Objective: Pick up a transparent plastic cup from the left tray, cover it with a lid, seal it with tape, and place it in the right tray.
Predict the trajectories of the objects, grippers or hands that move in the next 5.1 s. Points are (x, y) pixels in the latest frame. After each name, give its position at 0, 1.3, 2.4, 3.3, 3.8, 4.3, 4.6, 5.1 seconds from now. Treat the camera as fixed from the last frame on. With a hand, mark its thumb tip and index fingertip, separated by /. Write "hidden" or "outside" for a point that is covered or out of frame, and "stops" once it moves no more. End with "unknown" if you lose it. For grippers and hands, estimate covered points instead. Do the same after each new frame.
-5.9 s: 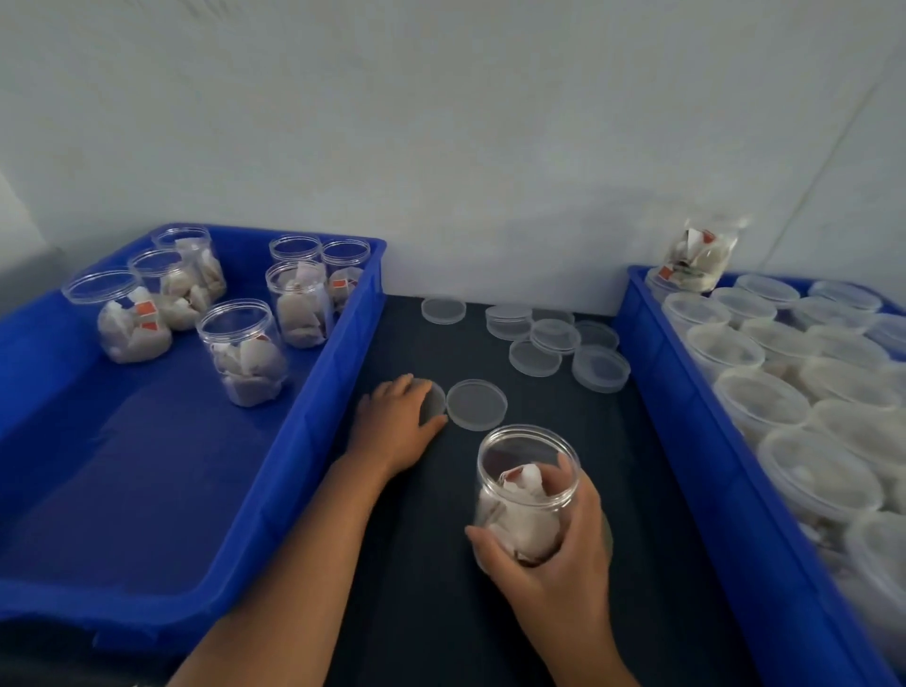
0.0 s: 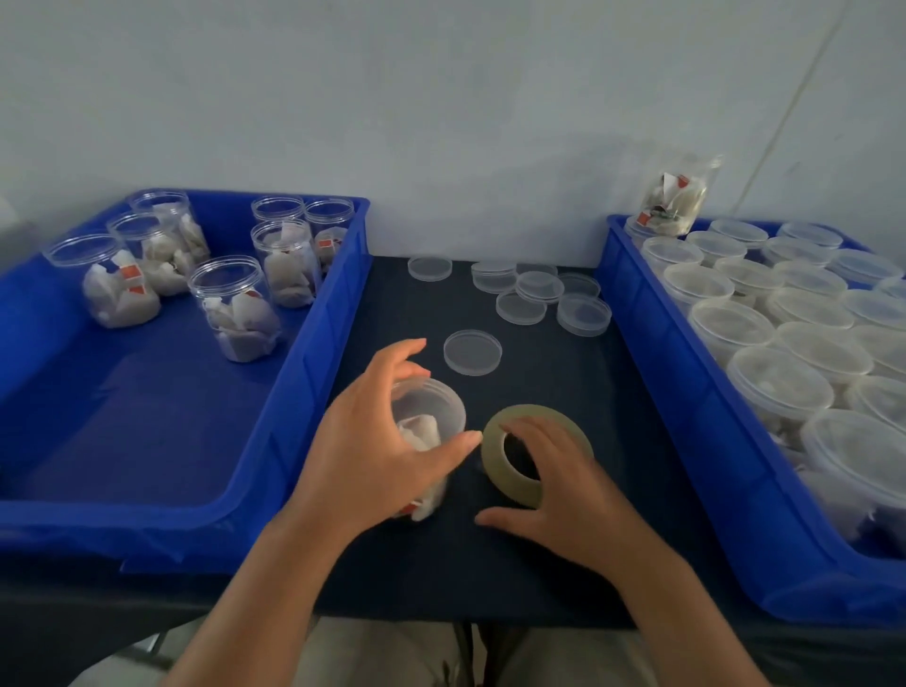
transparent plastic cup with sachets: (422, 460) (445, 452) (445, 452) (451, 465) (435, 475) (442, 479) (449, 483) (434, 473)
round translucent lid: (426, 411) (445, 417) (446, 417) (461, 405) (451, 415) (459, 417) (461, 419) (450, 413)
roll of yellowish tape: (537, 453) (551, 478) (525, 480) (519, 466) (533, 468) (532, 464) (531, 461) (530, 457)
left hand: (478, 443)/(427, 337) (502, 437)/(514, 433) (475, 463)/(462, 430) (499, 423)/(446, 353) (465, 407)/(453, 364) (442, 405)/(453, 385) (507, 434)/(440, 370) (458, 405)/(430, 365)
right hand: (452, 541)/(449, 429) (537, 510)/(548, 494) (518, 483)/(491, 477) (497, 426)/(489, 448) (514, 438)/(490, 454) (499, 429)/(487, 431) (502, 434)/(488, 442) (523, 443)/(496, 420)

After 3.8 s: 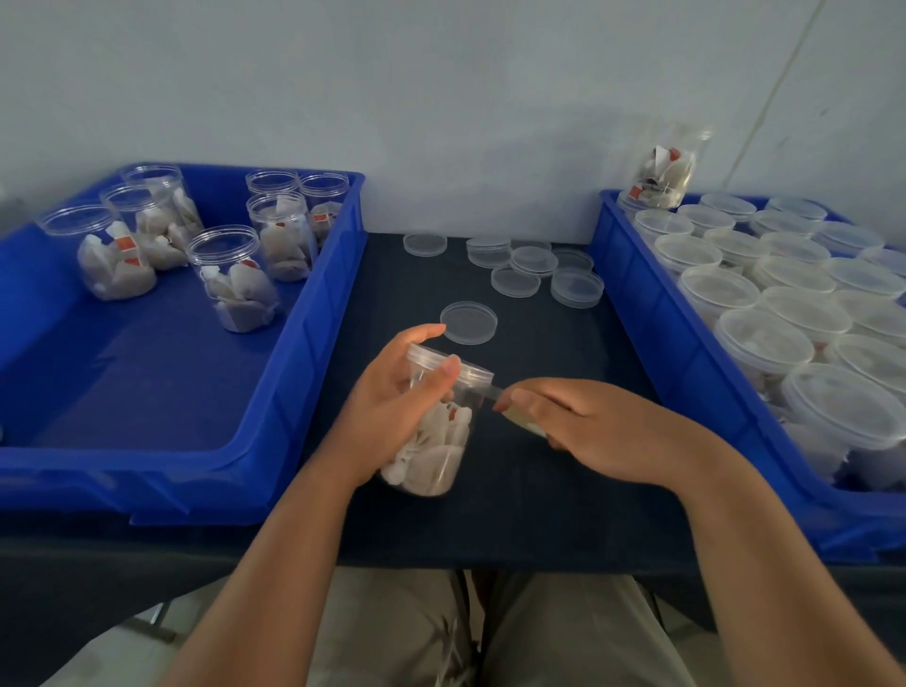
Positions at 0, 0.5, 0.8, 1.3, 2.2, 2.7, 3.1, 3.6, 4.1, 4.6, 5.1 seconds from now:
round translucent lid: (450, 367) (458, 371) (460, 370) (450, 366) (454, 368) (464, 373) (461, 368) (456, 365) (470, 371) (456, 363) (469, 366)
left hand: (464, 360)/(451, 323) (442, 359)/(451, 345) (505, 381)/(438, 330) (458, 354)/(429, 326) (485, 362)/(434, 336) (443, 337)/(455, 361) (511, 373)/(436, 322) (449, 337)/(459, 337) (466, 346)/(444, 325) (465, 343)/(464, 337) (475, 348)/(446, 320)
right hand: (511, 388)/(488, 405) (496, 382)/(484, 388) (499, 387)/(486, 397) (519, 391)/(494, 375) (491, 403)/(493, 355) (503, 391)/(485, 359) (496, 395)/(481, 370) (518, 402)/(504, 354) (502, 400)/(492, 366) (508, 409)/(494, 359) (498, 398)/(493, 376)

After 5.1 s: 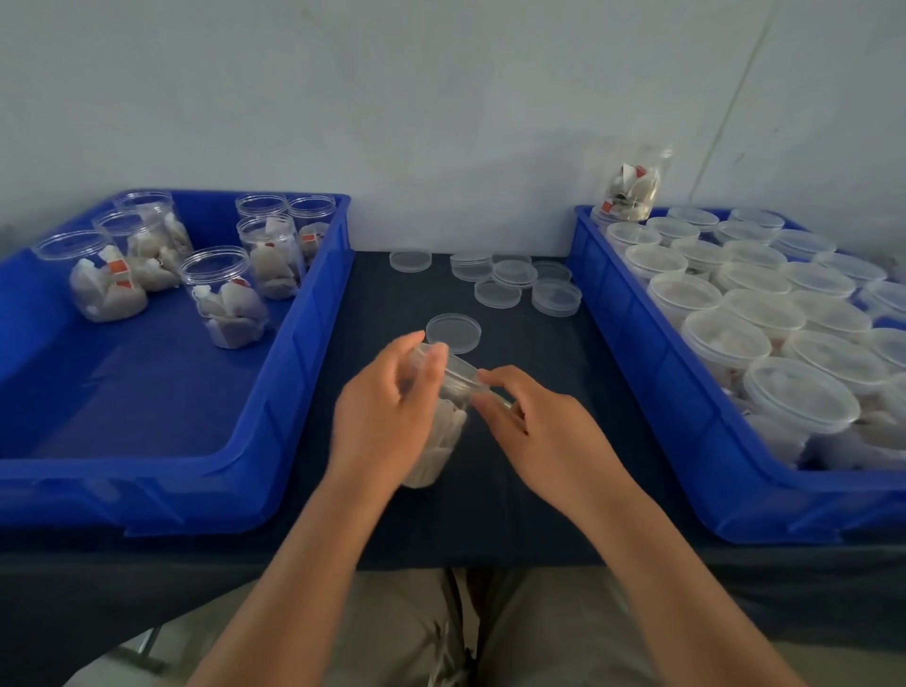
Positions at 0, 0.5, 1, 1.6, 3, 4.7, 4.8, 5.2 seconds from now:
round translucent lid: (450, 368) (449, 365) (456, 373) (444, 358) (423, 358) hidden hidden hidden
roll of yellowish tape: (515, 411) (518, 413) (513, 412) hidden (539, 423) stops
left hand: (454, 351)/(429, 328) (450, 338)/(444, 334) (502, 374)/(446, 331) (486, 362)/(438, 328) (377, 344)/(400, 329) unknown
right hand: (479, 398)/(475, 378) (484, 399)/(495, 369) (476, 400)/(478, 355) (476, 415)/(490, 451) (447, 362)/(442, 332) unknown

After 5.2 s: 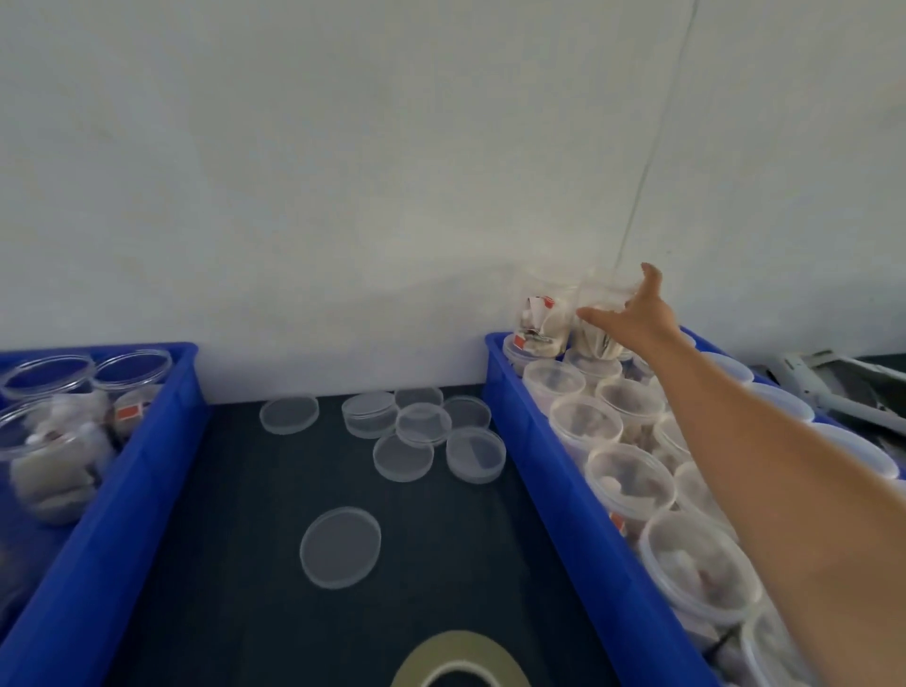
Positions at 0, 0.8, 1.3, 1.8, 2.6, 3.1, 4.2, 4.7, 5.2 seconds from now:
transparent plastic cup with sachets: (11, 574) (11, 574) (11, 574) outside (337, 676) outside outside outside outside
round translucent lid: (340, 547) (340, 547) (340, 547) (340, 547) (339, 548) (339, 550) outside outside outside

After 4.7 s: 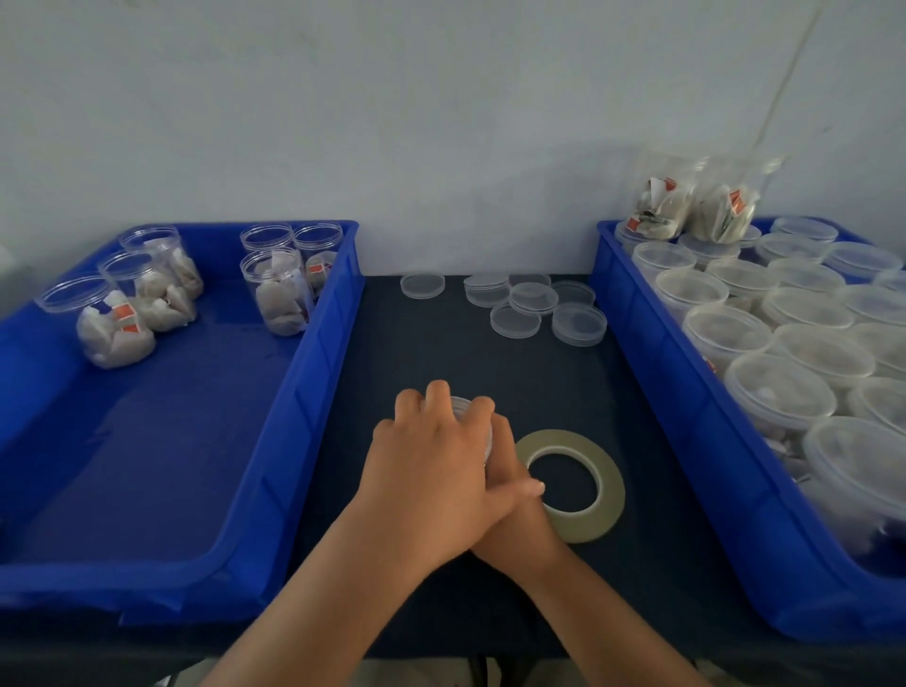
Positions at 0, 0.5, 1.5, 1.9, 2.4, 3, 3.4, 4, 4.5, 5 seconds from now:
transparent plastic cup with sachets: (464, 460) (461, 491) (466, 479) (464, 480) (453, 492) (452, 493) (452, 493) (437, 500) (453, 489) (451, 489)
round translucent lid: (459, 428) (458, 459) (457, 448) (458, 449) (447, 447) (446, 451) (446, 451) (439, 460) (460, 435) (458, 435)
roll of yellowish tape: (565, 484) (565, 484) (565, 484) (565, 484) (558, 481) (552, 508) (560, 537) (527, 526) (526, 485) (521, 493)
left hand: (541, 481)/(486, 398) (508, 463)/(510, 463) (534, 475)/(469, 390) (507, 468)/(490, 404) (515, 503)/(486, 404) (523, 494)/(491, 383) (521, 513)/(523, 508) (460, 508)/(430, 441) (470, 451)/(439, 382) (486, 455)/(438, 398)
right hand: (425, 489)/(455, 435) (421, 503)/(428, 450) (421, 480)/(439, 426) (417, 495)/(447, 429) (507, 553)/(514, 448) (526, 537)/(543, 536) (540, 570)/(553, 533) (531, 550)/(495, 545) (496, 468)/(487, 484) (491, 457)/(486, 480)

